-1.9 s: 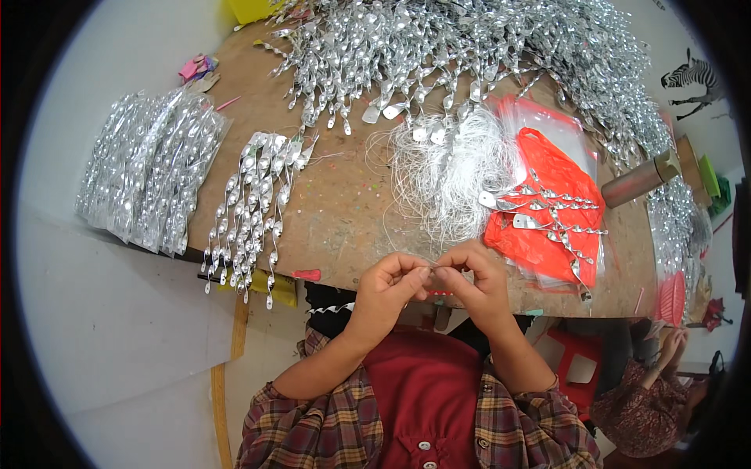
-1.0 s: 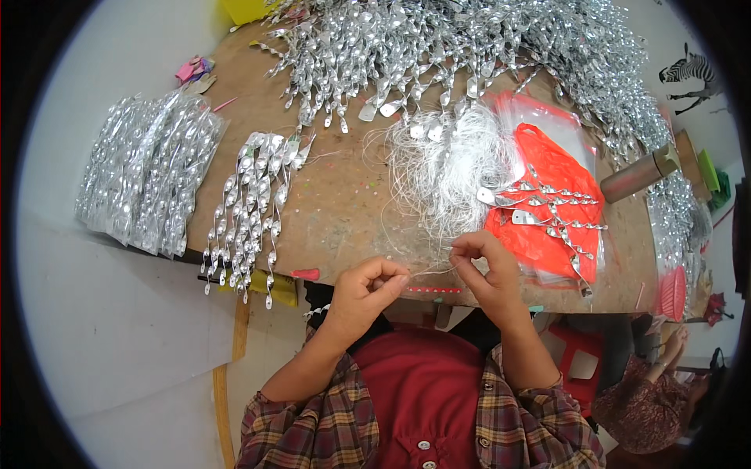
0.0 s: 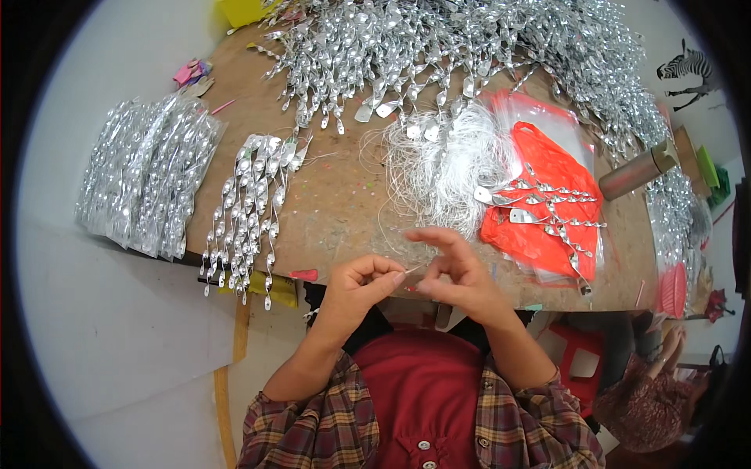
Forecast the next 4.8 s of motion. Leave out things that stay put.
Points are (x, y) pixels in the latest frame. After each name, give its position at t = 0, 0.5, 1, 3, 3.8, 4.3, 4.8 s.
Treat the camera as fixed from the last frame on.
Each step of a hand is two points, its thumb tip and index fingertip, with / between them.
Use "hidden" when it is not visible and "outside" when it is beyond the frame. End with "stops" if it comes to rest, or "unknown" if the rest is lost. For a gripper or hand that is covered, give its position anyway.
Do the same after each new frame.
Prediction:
silver twisted spiral rod: (312, 314) (320, 309) (328, 303) (336, 303) (334, 306) (336, 302) (329, 306)
thin white string: (413, 270) (422, 256) (419, 266) stops
left hand: (396, 276)/(399, 274) (381, 265)/(385, 264) (408, 271)/(412, 268) (414, 269)/(416, 266) (412, 270)/(414, 269) (417, 270)/(419, 265) (408, 268)/(412, 264)
right hand: (426, 280)/(424, 237) (465, 246)/(459, 240) (431, 270)/(424, 257) (433, 270)/(436, 264) (432, 273)/(430, 264) (440, 266)/(440, 262) (434, 271)/(429, 254)

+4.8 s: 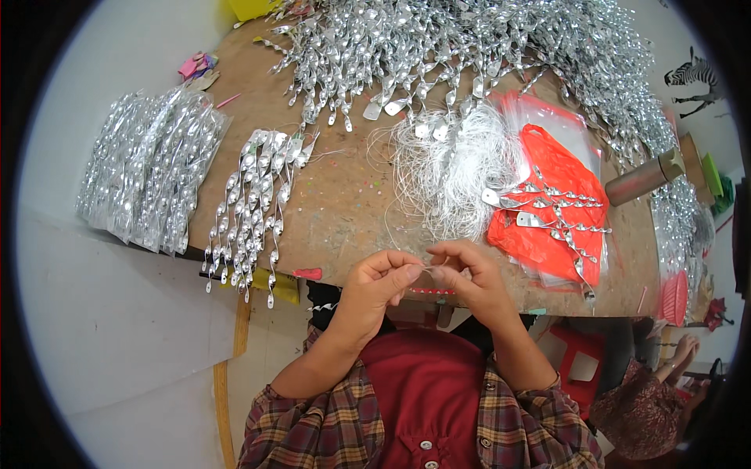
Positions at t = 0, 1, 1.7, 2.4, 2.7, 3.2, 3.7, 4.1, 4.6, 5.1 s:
silver twisted spiral rod: (333, 306) (425, 298) (253, 195) hidden hidden hidden hidden hidden hidden hidden
thin white string: (427, 269) (499, 247) hidden hidden hidden hidden hidden hidden hidden hidden
thin white string: hidden hidden hidden (394, 231) (413, 256) (429, 263) (451, 265) (461, 261) (439, 263) (414, 242)
left hand: (414, 270)/(418, 265) (421, 307)/(432, 284) (263, 187)/(251, 170) (375, 257)/(377, 242) (402, 268)/(414, 268) (409, 271)/(417, 275) (428, 280)/(430, 272) (436, 273)/(437, 266) (413, 263)/(411, 261) (410, 255)/(410, 253)
right hand: (440, 273)/(436, 256) (536, 202)/(531, 198) (477, 232)/(474, 223) (415, 253)/(416, 255) (421, 279)/(422, 276) (442, 262)/(440, 256) (473, 265)/(471, 259) (487, 265)/(484, 258) (471, 267)/(468, 260) (425, 259)/(421, 241)

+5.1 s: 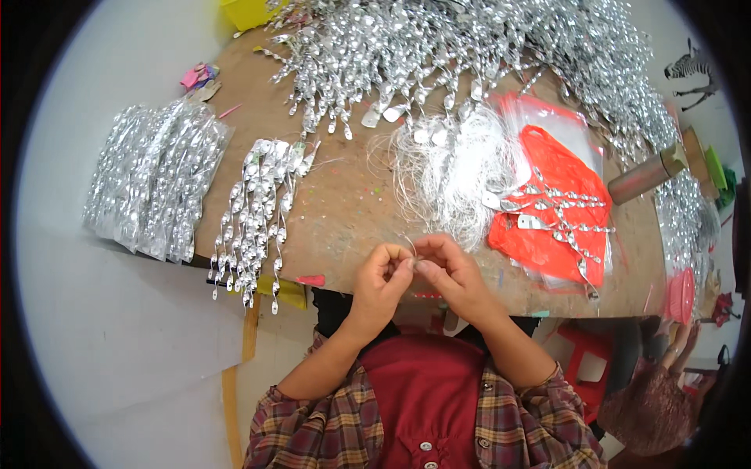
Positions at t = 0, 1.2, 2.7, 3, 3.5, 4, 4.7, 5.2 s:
silver twisted spiral rod: hidden (362, 47) (433, 263) (429, 265) (429, 270) (435, 273) (428, 275) (435, 283)
thin white string: (413, 250) (453, 261) (462, 257) (455, 259) (455, 259) (450, 258) (449, 261) (442, 273)
left hand: (410, 262)/(410, 260) (306, 77)/(305, 61) (428, 275)/(439, 254) (425, 279)/(435, 253) (429, 284)/(436, 251) (433, 290)/(440, 257) (427, 287)/(431, 254) (426, 284)/(436, 267)
right hand: (424, 265)/(420, 248) (457, 278)/(455, 275) (472, 266)/(472, 262) (466, 263)/(467, 263) (466, 264)/(467, 265) (457, 262)/(460, 265) (463, 260)/(462, 249) (455, 271)/(454, 262)

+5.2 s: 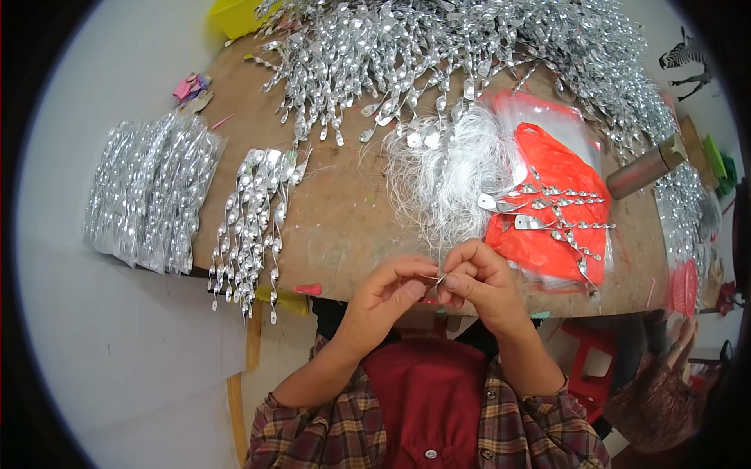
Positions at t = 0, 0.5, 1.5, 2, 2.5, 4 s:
silver twisted spiral rod: (429, 288) (440, 282) (381, 298) (374, 328) (343, 321) (347, 320)
left hand: (421, 290)/(430, 272) (437, 267)/(437, 257) (387, 312)/(399, 286) (386, 338)/(397, 321) (429, 283)/(431, 277) (430, 285)/(430, 284)
right hand: (448, 276)/(448, 266) (455, 265)/(442, 266) (482, 243)/(478, 243) (471, 249)/(468, 246) (472, 264)/(471, 258) (445, 280)/(446, 272)

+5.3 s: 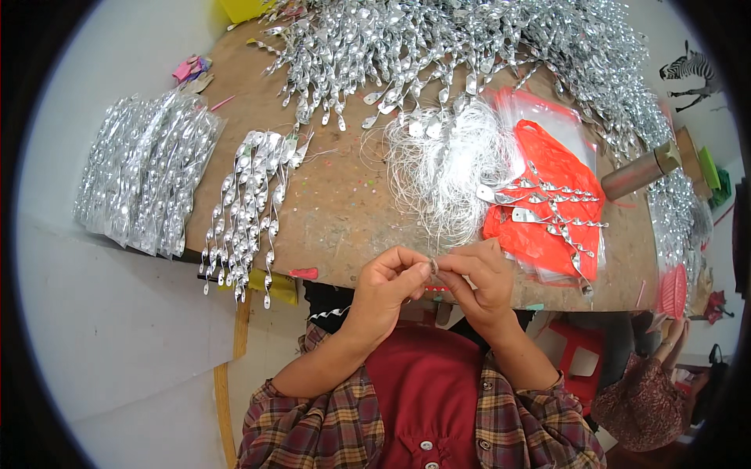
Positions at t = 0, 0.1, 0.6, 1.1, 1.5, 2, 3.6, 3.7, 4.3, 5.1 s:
silver twisted spiral rod: (338, 311) (340, 310) (335, 312) (334, 313) (338, 314) (311, 230) (239, 209) (239, 209) hidden hidden
thin white string: (434, 267) (435, 266) (441, 265) (428, 266) (461, 261) hidden hidden hidden hidden hidden
left hand: (424, 267)/(425, 267) (425, 267)/(426, 267) (421, 273)/(426, 267) (420, 270)/(427, 268) (433, 303)/(449, 278) (325, 251)/(326, 238) (239, 218)/(236, 205) (238, 217)/(235, 205) (344, 192)/(348, 175) (376, 243)/(380, 230)
right hand: (443, 271)/(443, 263) (442, 270)/(444, 263) (459, 261)/(458, 253) (437, 273)/(433, 257) (475, 230)/(474, 231) (522, 197)/(516, 187) (513, 230)/(510, 225) (514, 229)/(510, 226) (513, 213)/(513, 207) (402, 113)/(392, 107)

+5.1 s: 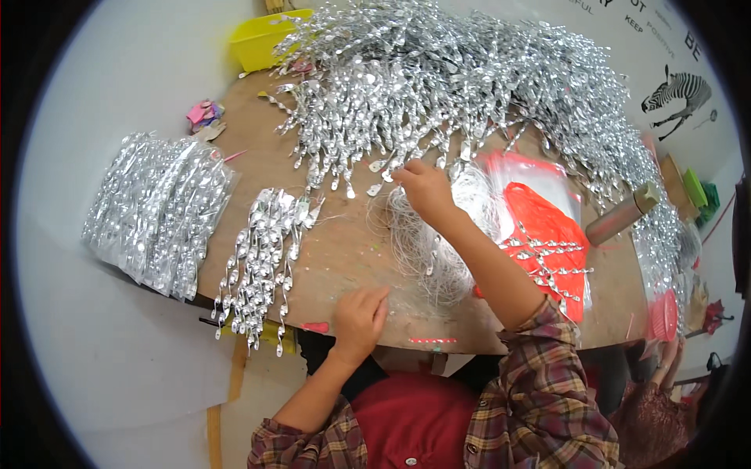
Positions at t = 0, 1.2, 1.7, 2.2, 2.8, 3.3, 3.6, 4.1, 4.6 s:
silver twisted spiral rod: (401, 168) (407, 299) (398, 305) (416, 322) (411, 325) (412, 338) (420, 333) (426, 333) (402, 330)
thin white string: hidden hidden (429, 307) (450, 309) (446, 303) (433, 321) (429, 326) (434, 313) (437, 308)
left hand: (382, 301)/(386, 291) (400, 315)/(407, 298) (393, 318)/(400, 311) (415, 331)/(419, 316) (413, 334)/(417, 315) (419, 344)/(424, 326) (417, 325)/(421, 319) (430, 308)/(427, 305) (400, 341)/(412, 317)
right hand: (405, 182)/(396, 177) (455, 320)/(447, 313) (446, 324)/(440, 318) (459, 312)/(460, 303) (455, 309)/(457, 296) (445, 322)/(442, 313) (440, 328)/(434, 321) (431, 322)/(424, 321) (465, 287)/(461, 289)

